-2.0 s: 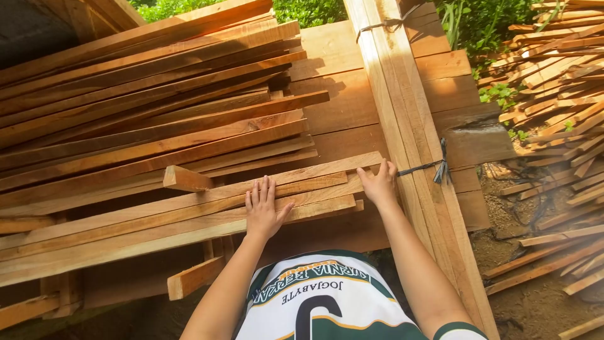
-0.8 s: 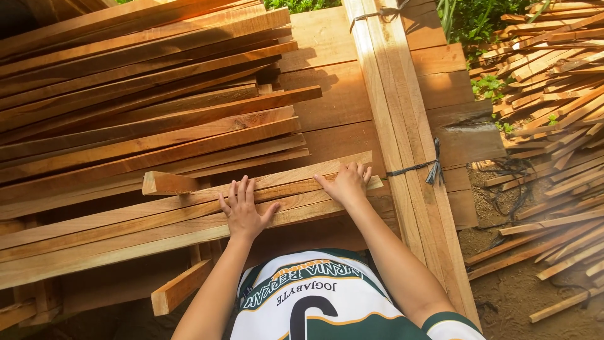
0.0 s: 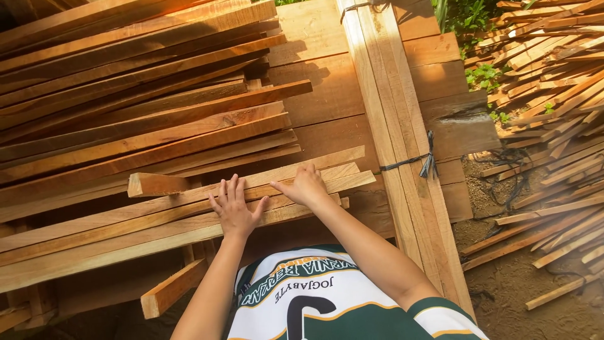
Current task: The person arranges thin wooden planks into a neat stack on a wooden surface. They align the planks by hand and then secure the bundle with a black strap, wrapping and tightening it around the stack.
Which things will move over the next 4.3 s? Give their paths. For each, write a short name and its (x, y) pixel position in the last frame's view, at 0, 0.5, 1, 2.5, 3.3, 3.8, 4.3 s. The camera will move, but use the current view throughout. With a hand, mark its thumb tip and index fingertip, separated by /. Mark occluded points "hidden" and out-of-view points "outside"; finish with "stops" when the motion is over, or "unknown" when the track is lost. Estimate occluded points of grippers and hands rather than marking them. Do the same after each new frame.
light tan wooden plank: (175, 201) (175, 201) (175, 201) (175, 201) (164, 202) (162, 204) (154, 202)
golden brown wooden plank: (165, 216) (151, 219) (151, 219) (151, 219) (162, 218) (158, 221) (143, 222)
light tan wooden plank: (179, 227) (179, 227) (167, 229) (165, 228) (167, 231) (163, 234) (149, 237)
left hand: (266, 198)/(244, 180) (268, 196)/(244, 179) (265, 197)/(243, 180) (262, 197)/(247, 180) (260, 194)/(245, 183) (256, 194)/(238, 184) (249, 192)/(232, 182)
right hand: (271, 184)/(299, 175) (348, 191)/(355, 190) (363, 178)/(375, 178) (340, 159)/(369, 152) (338, 151)/(363, 153) (313, 153)/(340, 158) (318, 169)/(331, 165)

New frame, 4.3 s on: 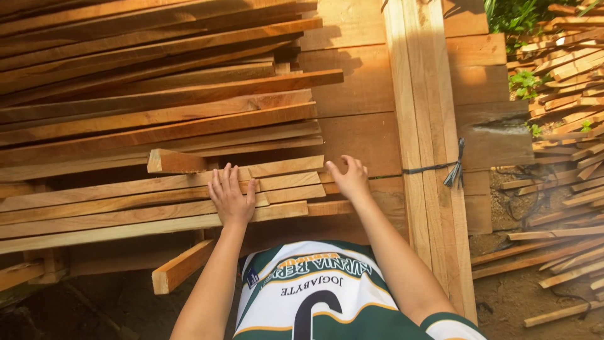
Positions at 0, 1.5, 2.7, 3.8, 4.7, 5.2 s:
light tan wooden plank: (156, 184) (141, 178) (150, 178) (149, 182) (166, 195) (166, 195)
golden brown wooden plank: (151, 198) (151, 198) (151, 198) (151, 198) (165, 209) (166, 207)
light tan wooden plank: (156, 213) (156, 213) (156, 213) (154, 211) (165, 221) (165, 221)
left hand: (254, 180)/(237, 168) (254, 179)/(241, 168) (255, 182)/(242, 170) (295, 191)/(284, 166) (265, 196)/(246, 179) (265, 196)/(251, 184)
right hand: (328, 163)/(342, 158) (236, 160)/(252, 166) (262, 154)/(293, 164) (299, 157)/(321, 166) (306, 178)/(311, 173) (331, 162)/(329, 166)

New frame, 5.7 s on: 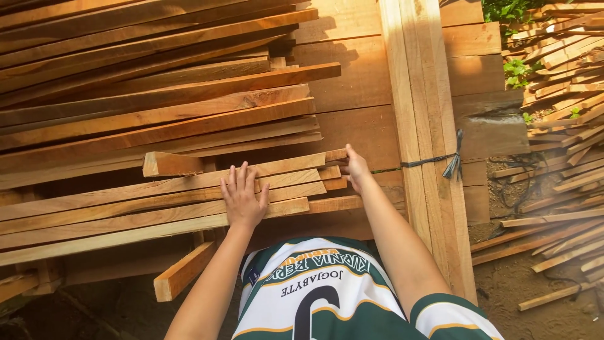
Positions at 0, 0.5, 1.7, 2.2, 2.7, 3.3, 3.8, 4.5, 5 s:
pale cream wooden plank: (160, 229) (160, 229) (160, 229) (160, 229) (160, 229) (160, 229) (147, 234) (143, 245) (157, 250)
reddish brown wooden plank: (203, 226) (203, 226) (203, 226) (203, 226) (203, 226) (197, 228) (188, 230) (188, 232) (204, 230)
left hand: (268, 186)/(256, 173) (268, 186)/(256, 174) (272, 187)/(257, 167) (271, 188)/(257, 170) (271, 187)/(259, 172) (269, 189)/(259, 175) (274, 195)/(260, 176) (273, 192)/(257, 172) (279, 192)/(264, 172)
right hand: (348, 140)/(348, 151) (329, 176)/(333, 174) (357, 131)/(342, 143) (339, 148)/(332, 153) (337, 165)/(341, 176) (387, 196)/(363, 191) (323, 202)/(308, 205) (328, 198)/(313, 197) (365, 191)/(348, 191)

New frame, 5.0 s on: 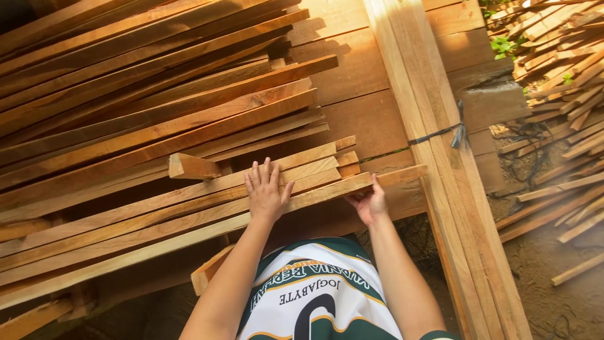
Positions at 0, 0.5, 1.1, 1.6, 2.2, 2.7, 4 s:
pale cream wooden plank: (189, 238) (177, 252) stops
reddish brown wooden plank: (226, 230) (230, 230) (194, 235) (189, 233) stops
left hand: (294, 183)/(277, 166) (297, 186)/(279, 166) (297, 190)/(281, 167) (296, 190)/(280, 166) (296, 189)/(282, 166) (294, 187)/(281, 167) (296, 171)/(288, 161)
right hand: (376, 171)/(360, 176) (417, 161)/(427, 163) (354, 180)/(361, 175) (348, 174)/(358, 170) (356, 171)/(357, 161) (360, 140)/(355, 149) (356, 134)/(355, 146)

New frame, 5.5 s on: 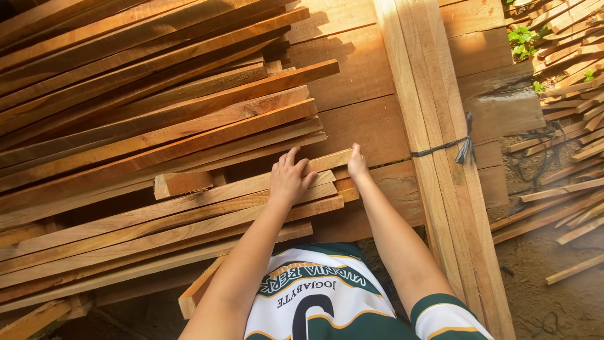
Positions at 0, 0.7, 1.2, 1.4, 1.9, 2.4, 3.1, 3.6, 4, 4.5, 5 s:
light tan wooden plank: (170, 207) (151, 217) (154, 219) (149, 216) stops
golden brown wooden plank: (170, 221) (151, 232) (153, 234) (148, 231) (148, 231) (143, 233) (142, 233) (156, 231) stops
light tan wooden plank: (170, 234) (143, 256) stops
left hand: (315, 173)/(306, 161) (261, 180)/(250, 174) (262, 181)/(254, 178) (263, 181)/(253, 178) (260, 180)/(255, 178) (261, 180)/(255, 178) (263, 182)/(256, 177) stops
right hand: (355, 142)/(349, 153) (326, 180)/(335, 170) (316, 182)/(333, 172) (319, 181)/(333, 173) (318, 173)/(326, 174) (324, 176)/(340, 167) (352, 171)/(366, 163) (351, 149)/(360, 146) (333, 151)/(348, 141) (320, 217)/(314, 188) (328, 216)/(318, 189)

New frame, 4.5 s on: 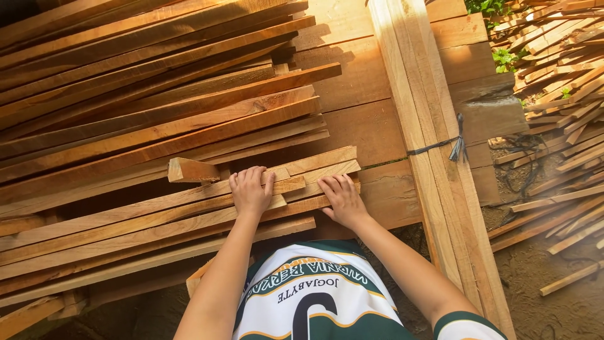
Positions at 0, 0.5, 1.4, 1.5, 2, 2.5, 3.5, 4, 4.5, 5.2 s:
light tan wooden plank: (156, 203) (156, 203) (156, 203) (156, 203) (156, 203) (156, 203) (156, 203) (167, 200) (187, 193) (188, 197)
golden brown wooden plank: (160, 217) (160, 217) (160, 217) (160, 217) (160, 217) (160, 217) (160, 217) (172, 213) (188, 207) (189, 210)
light tan wooden plank: (156, 232) (156, 232) (156, 232) (156, 232) (156, 232) (156, 232) (156, 232) (180, 225) (194, 225) (191, 222)
reddish brown wooden plank: (179, 238) (178, 236) (197, 231) stops
left hand: (273, 174)/(265, 170) (274, 174)/(266, 169) (276, 174)/(267, 169) (275, 174)/(266, 169) (277, 175)/(266, 170) (277, 177)/(267, 170) (278, 176)/(269, 170) (278, 178)/(271, 171) (284, 215)/(266, 168) (290, 214)/(270, 170)
right hand: (323, 209)/(319, 181) (331, 208)/(324, 181) (379, 140)/(368, 148) (366, 140)/(356, 154) (350, 135)/(354, 155) (356, 134)/(355, 151) (361, 159)/(356, 164) (351, 165)/(362, 156) (285, 220)/(285, 174) (282, 183)/(283, 171)

